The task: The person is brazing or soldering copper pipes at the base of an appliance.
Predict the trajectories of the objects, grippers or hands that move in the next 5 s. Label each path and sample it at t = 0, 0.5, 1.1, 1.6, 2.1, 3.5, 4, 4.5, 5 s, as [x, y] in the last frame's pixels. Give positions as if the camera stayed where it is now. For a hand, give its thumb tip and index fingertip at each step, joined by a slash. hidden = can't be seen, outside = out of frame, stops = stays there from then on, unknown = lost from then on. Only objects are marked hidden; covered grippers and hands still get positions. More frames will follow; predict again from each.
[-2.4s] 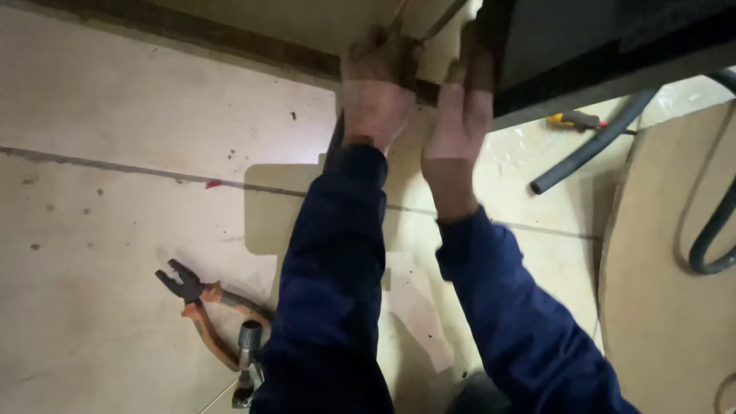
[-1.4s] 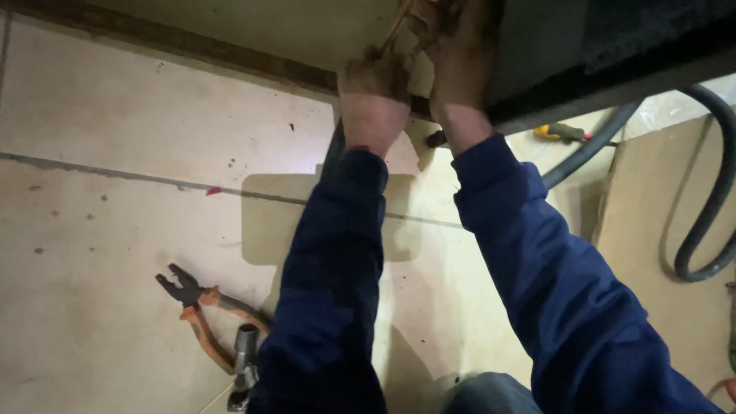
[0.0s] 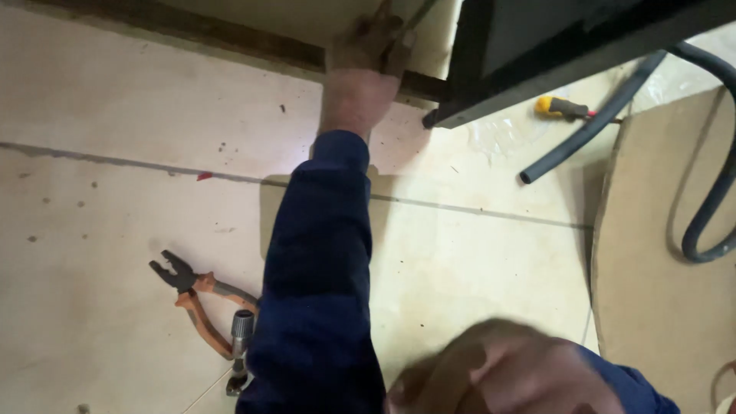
left hand: [407, 38]/[399, 5] [405, 38]/[402, 28] [409, 28]/[417, 9] [418, 34]/[419, 24] [402, 28]/[414, 8] [387, 213]/[368, 155] outside outside [286, 283]/[298, 285]
right hand: [531, 363]/[493, 331] [501, 381]/[484, 362] [410, 360]/[414, 357] [390, 350]/[392, 350] [420, 65]/[456, 6] [434, 340]/[441, 286] outside/[539, 382] outside outside

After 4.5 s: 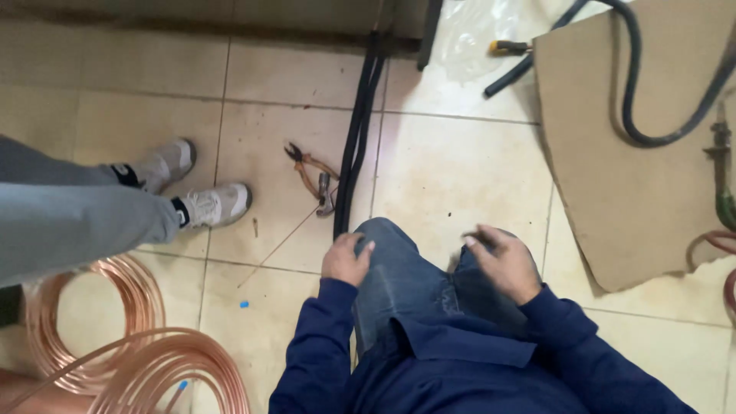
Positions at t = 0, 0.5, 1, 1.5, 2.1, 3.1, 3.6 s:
purple lighter: hidden [227, 112] [227, 112] [227, 112] [192, 32] [268, 43] [489, 31]
left hand: [372, 248]/[362, 237] [310, 90]/[318, 96] [254, 166]/[243, 163] [332, 213]/[329, 219] [302, 125]/[298, 114] [359, 150]/[355, 134] [370, 183]/[368, 173]
right hand: [467, 244]/[474, 229] [394, 288]/[396, 286] [422, 290]/[421, 265] [436, 271]/[439, 255] [428, 255]/[433, 243] [372, 140]/[370, 133] [376, 193]/[377, 179]

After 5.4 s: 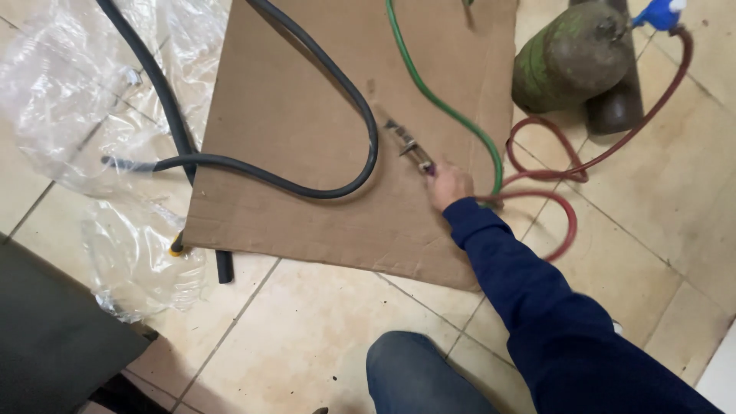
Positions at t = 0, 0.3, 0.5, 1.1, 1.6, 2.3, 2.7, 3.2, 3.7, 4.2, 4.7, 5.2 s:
purple lighter: [430, 170] [404, 217] [378, 303] outside hidden hidden outside outside outside outside outside outside
brass brazing torch with hoses: [412, 149] [379, 192] [335, 296] outside outside outside outside outside outside outside outside outside
right hand: [428, 175]/[440, 170] [393, 223]/[408, 229] [369, 306]/[373, 280] outside outside outside outside outside outside outside outside outside

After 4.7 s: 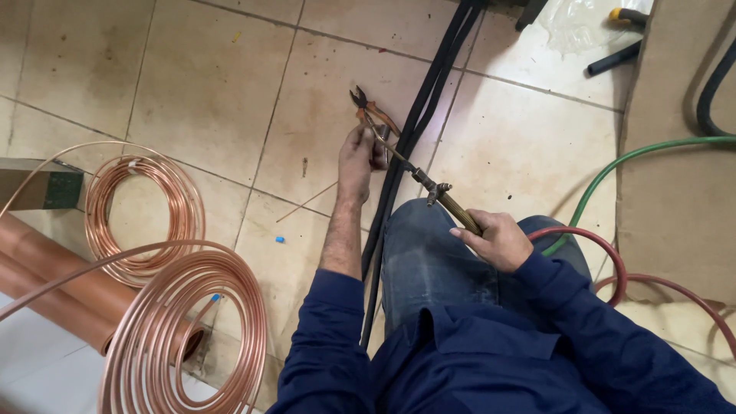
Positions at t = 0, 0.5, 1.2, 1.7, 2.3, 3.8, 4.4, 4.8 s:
purple lighter: [370, 143] [367, 140] [422, 213] [423, 213] [390, 192] [343, 139] [365, 141] [359, 137]
left hand: [366, 129]/[375, 130] [373, 122]/[377, 135] [429, 206]/[428, 196] [436, 202]/[426, 206] [400, 190]/[400, 190] [356, 130]/[351, 142] [379, 140]/[373, 142] [372, 129]/[365, 138]

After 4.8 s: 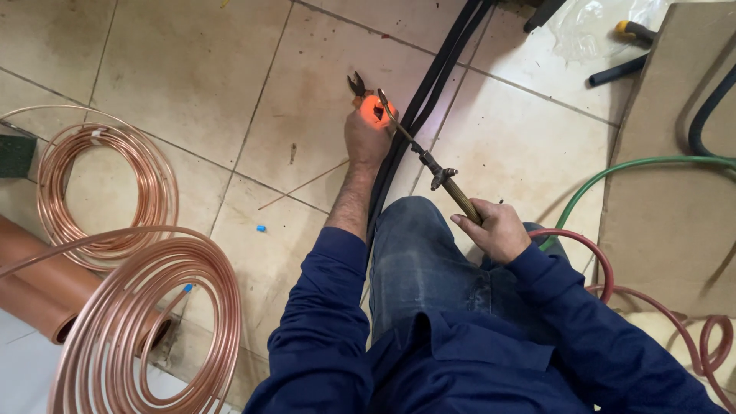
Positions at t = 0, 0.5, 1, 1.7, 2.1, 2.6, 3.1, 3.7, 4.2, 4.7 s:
purple lighter: [377, 113] [445, 184] [451, 185] [372, 111] [379, 117] [351, 136] [459, 184] [358, 130] [368, 117] [381, 125]
left hand: [392, 106]/[382, 114] [453, 172]/[443, 163] [447, 173]/[453, 169] [385, 110]/[376, 105] [396, 111]/[385, 117] [380, 122]/[364, 123] [447, 177]/[452, 176] [376, 124]/[371, 125] [378, 108]/[373, 116] [394, 118]/[384, 127]

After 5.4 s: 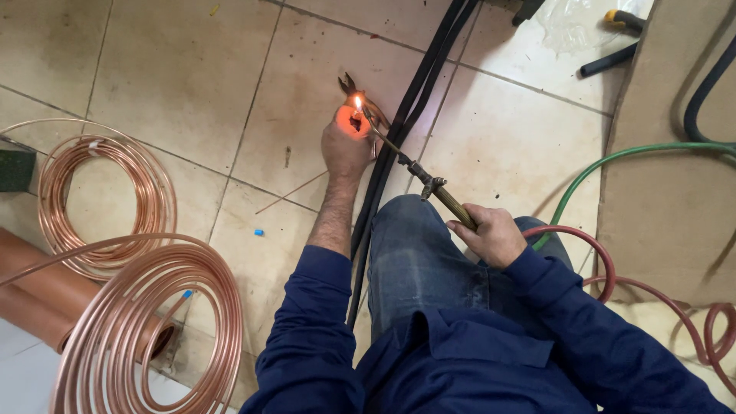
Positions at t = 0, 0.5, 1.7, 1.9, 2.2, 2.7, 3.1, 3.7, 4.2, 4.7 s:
purple lighter: [355, 123] [436, 198] [352, 138] [354, 124] [362, 123] [365, 126] [350, 152] [356, 128] stops
left hand: [363, 115]/[359, 120] [442, 185]/[438, 176] [369, 129]/[364, 133] [365, 111]/[358, 120] [376, 113]/[365, 120] [380, 114]/[371, 121] [371, 139]/[351, 144] [372, 116]/[356, 125] [371, 122]/[357, 129] [376, 116]/[361, 125]

